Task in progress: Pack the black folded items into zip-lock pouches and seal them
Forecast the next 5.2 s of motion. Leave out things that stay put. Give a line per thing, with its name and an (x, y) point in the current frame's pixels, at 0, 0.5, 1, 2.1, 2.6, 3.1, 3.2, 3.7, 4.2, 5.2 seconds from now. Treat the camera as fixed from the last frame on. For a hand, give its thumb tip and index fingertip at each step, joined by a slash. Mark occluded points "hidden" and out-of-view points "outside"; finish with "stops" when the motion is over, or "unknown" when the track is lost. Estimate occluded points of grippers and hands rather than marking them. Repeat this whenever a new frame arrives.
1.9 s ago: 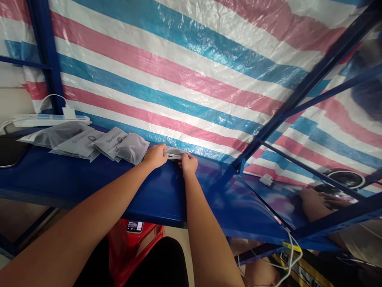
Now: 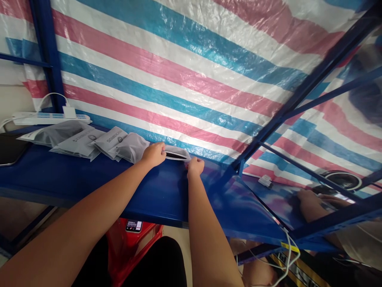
frosted zip-lock pouch with black folded item: (177, 155) (177, 154) (178, 153) (180, 153) (177, 156) (175, 159) (175, 159) (176, 160) (187, 156) (200, 163)
left hand: (162, 153)/(164, 152) (162, 154)/(165, 153) (162, 154)/(165, 154) (169, 155)/(172, 154) (167, 151)/(165, 150) (168, 151)/(165, 154) (168, 150)/(164, 155) (169, 148)/(169, 151) (166, 148)/(167, 148) (166, 150)/(166, 149)

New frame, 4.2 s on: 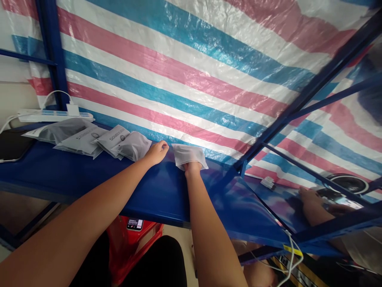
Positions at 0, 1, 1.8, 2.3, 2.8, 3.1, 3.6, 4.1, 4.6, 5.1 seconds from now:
frosted zip-lock pouch with black folded item: (189, 156) (202, 163) (182, 154) (182, 151) (181, 150) (178, 148) (176, 147) stops
left hand: (168, 147)/(169, 147) (169, 149)/(169, 149) (168, 157)/(174, 152) (169, 158)/(174, 151) (171, 158)/(175, 153) (172, 155)/(176, 151) (173, 158)/(178, 155) (175, 158)/(175, 159) (172, 155)/(175, 155) (174, 154)/(177, 156)
right hand: (193, 153)/(196, 154) (194, 157)/(194, 158) (193, 153)/(192, 152) (191, 160)/(196, 159) (189, 156)/(189, 157) (179, 156)/(182, 157) (178, 156)/(181, 156) (175, 155)/(179, 156) (177, 157)/(180, 157) (177, 153)/(176, 153)

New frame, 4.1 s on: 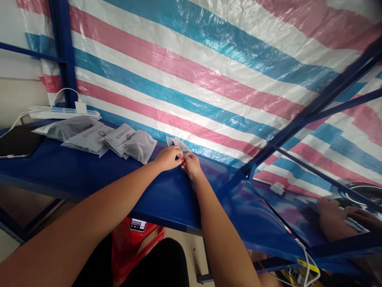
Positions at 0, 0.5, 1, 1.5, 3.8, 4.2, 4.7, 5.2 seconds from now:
frosted zip-lock pouch with black folded item: (180, 147) (180, 147) (180, 147) (186, 153) (190, 156) stops
left hand: (181, 159)/(181, 161) (178, 156)/(181, 157) (180, 155)/(183, 157) (176, 148)/(178, 148) unknown
right hand: (181, 156)/(186, 158) (183, 158)/(186, 159) (184, 154)/(183, 154) (199, 151)/(200, 150) (178, 153)/(178, 154) stops

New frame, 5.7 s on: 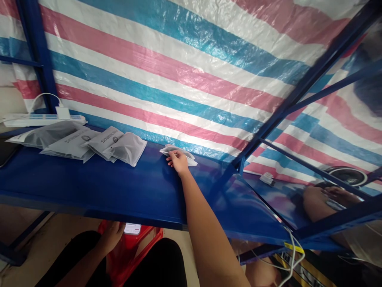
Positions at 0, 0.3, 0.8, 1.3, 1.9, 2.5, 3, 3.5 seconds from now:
left hand: (124, 224)/(126, 222) (126, 225)/(127, 221) (134, 230)/(134, 217) (138, 234)/(133, 219) (142, 230)/(136, 221) (137, 231)/(128, 221) (136, 235)/(126, 224) (137, 234)/(133, 222)

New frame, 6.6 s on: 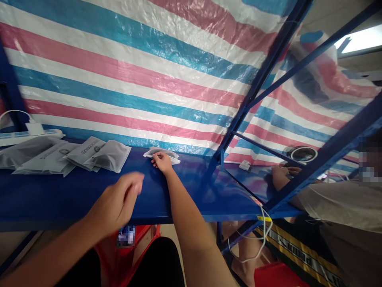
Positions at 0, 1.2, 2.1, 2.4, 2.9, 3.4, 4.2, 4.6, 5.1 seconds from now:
frosted zip-lock pouch with black folded item: (163, 155) (163, 155) (162, 156) (163, 155) (163, 155) (162, 155) (155, 154) stops
left hand: (139, 177)/(141, 169) (147, 157)/(149, 157) (148, 159)/(149, 160) (147, 159)/(148, 161) (147, 159)/(147, 161) (147, 160)/(148, 162) (142, 154)/(143, 157) (140, 154)/(141, 156) (137, 153)/(139, 155)
right hand: (152, 156)/(153, 158) (151, 158)/(150, 158) (149, 159)/(148, 160) (150, 160)/(149, 160) (149, 159)/(150, 159) (149, 160)/(148, 160) (162, 157)/(161, 157) (169, 157)/(170, 159) (171, 157)/(173, 159)

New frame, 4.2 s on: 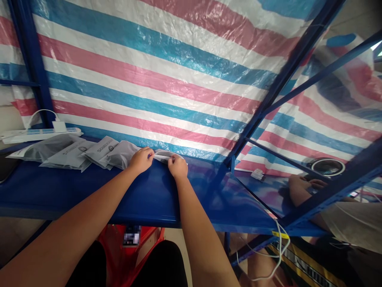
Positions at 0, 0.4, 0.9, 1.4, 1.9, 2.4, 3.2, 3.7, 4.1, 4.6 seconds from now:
frosted zip-lock pouch with black folded item: (165, 156) (165, 157) (165, 156) (165, 156) (165, 156) (166, 156) (164, 156) (165, 156) (184, 158) (201, 162)
left hand: (153, 155)/(153, 158) (151, 155)/(151, 157) (148, 154)/(149, 156) (148, 154)/(149, 156) (152, 156)/(151, 156) (153, 159)/(154, 159) (151, 160)/(153, 160) (149, 158)/(151, 155) (147, 156)/(148, 154) (137, 152)/(137, 147)
right hand: (171, 160)/(171, 159) (179, 160)/(179, 162) (181, 160)/(182, 162) (181, 160)/(181, 161) (181, 161)/(181, 160) (183, 162)/(181, 160) (170, 163)/(170, 161) (172, 163)/(169, 162) (188, 166)/(187, 163) (191, 165)/(192, 161)

